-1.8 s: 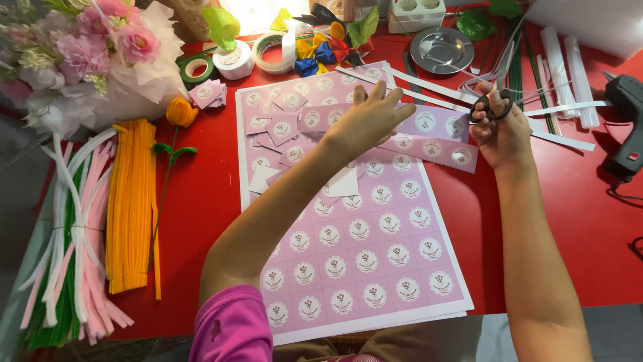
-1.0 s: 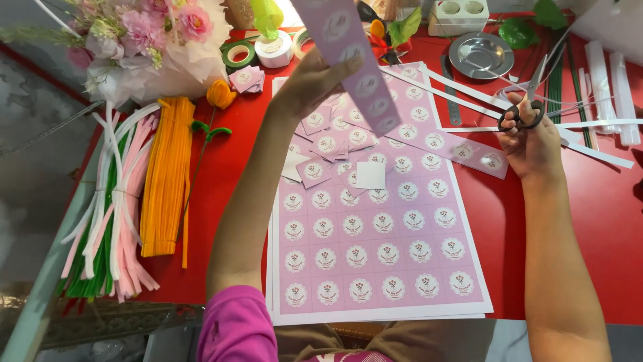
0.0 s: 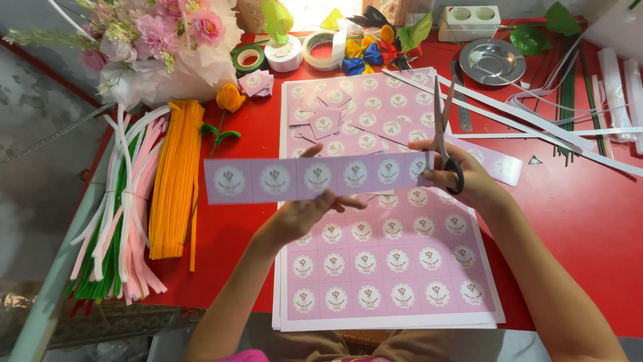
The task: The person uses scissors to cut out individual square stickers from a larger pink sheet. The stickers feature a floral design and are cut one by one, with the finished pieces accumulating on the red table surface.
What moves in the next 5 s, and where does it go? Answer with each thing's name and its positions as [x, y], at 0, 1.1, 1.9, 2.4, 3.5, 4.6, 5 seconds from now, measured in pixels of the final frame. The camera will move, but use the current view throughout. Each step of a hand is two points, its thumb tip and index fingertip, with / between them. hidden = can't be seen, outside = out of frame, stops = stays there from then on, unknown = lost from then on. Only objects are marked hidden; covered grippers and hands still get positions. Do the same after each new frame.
black-handled scissors: [442, 146] [417, 169] [386, 203] stops
pink floral sticker strip: [321, 176] [322, 233] [311, 223] stops
left hand: [331, 194]/[327, 145] [348, 201]/[368, 181] [340, 181]/[352, 197] [342, 182]/[356, 186] stops
right hand: [423, 173]/[412, 142] [414, 208]/[402, 147] [396, 215]/[372, 215] [394, 218]/[370, 210] [394, 222]/[373, 215] stops

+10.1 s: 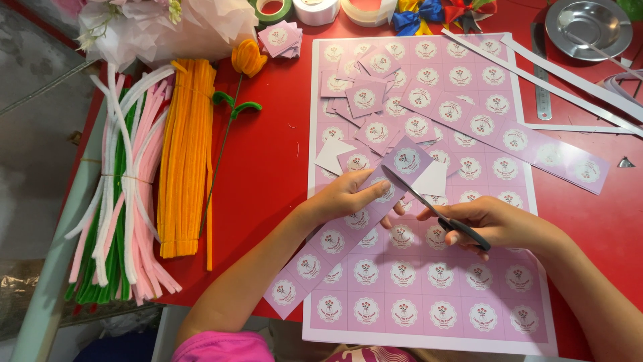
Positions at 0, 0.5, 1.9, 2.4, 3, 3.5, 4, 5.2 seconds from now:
left hand: [389, 187]/[396, 195] [389, 187]/[395, 196] [378, 169]/[405, 192] [380, 172]/[401, 203] [379, 171]/[403, 199] [379, 173]/[398, 208] [379, 174]/[399, 203] [379, 173]/[396, 201]
right hand: [445, 241]/[417, 220] [444, 242]/[417, 220] [455, 239]/[421, 198] [453, 234]/[418, 209] stops

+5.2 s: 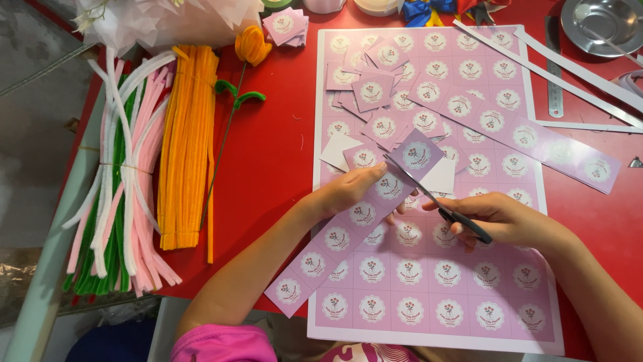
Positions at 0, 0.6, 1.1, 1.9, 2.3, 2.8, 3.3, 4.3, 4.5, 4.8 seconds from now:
left hand: [387, 167]/[403, 196] [387, 170]/[405, 201] [386, 169]/[404, 204] [387, 169]/[405, 203] [387, 169]/[404, 201] [388, 171]/[403, 207] [387, 170]/[403, 203] [388, 170]/[401, 206] stops

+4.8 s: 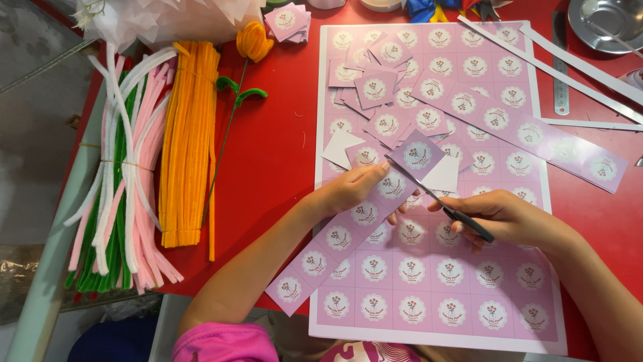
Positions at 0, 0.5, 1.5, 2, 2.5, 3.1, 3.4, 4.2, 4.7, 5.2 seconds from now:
black-handled scissors: [438, 201] [438, 201] [458, 185] [492, 176] [453, 180] [502, 175] [468, 194] [500, 177] [463, 205] [462, 194]
pink floral sticker strip: [356, 222] [355, 222] [341, 239] [346, 238] [358, 268] [362, 260] [360, 268] [375, 210] stops
left hand: [391, 169]/[405, 208] [390, 168]/[405, 205] [395, 175]/[408, 201] [389, 195]/[407, 180] [419, 233]/[438, 213] [421, 221]/[436, 192] [418, 233]/[433, 214] [401, 173]/[421, 186] [401, 176]/[415, 189] [405, 180]/[422, 194]
right hand: [460, 225]/[431, 208] [459, 224]/[431, 209] [473, 214]/[440, 193] [486, 222]/[479, 144] [450, 221]/[445, 159] [467, 216]/[462, 188] [439, 234]/[439, 217] [504, 224]/[487, 173] [485, 229]/[442, 211] [484, 218]/[440, 200]

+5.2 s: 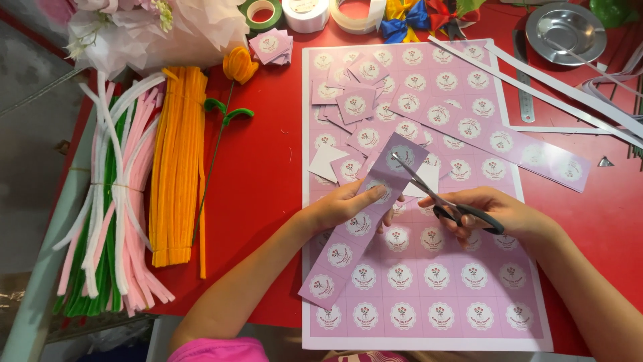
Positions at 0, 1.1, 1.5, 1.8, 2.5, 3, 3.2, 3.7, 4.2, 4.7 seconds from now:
black-handled scissors: [440, 200] [434, 209] stops
left hand: [385, 189]/[402, 202] [385, 192]/[393, 211] [384, 191]/[399, 202] [386, 192]/[392, 214] [385, 192]/[400, 204] [384, 192]/[400, 205] stops
right hand: [461, 222]/[421, 207] [451, 230]/[418, 209] [450, 228]/[418, 209] [451, 227]/[418, 210] [452, 236]/[418, 210] stops

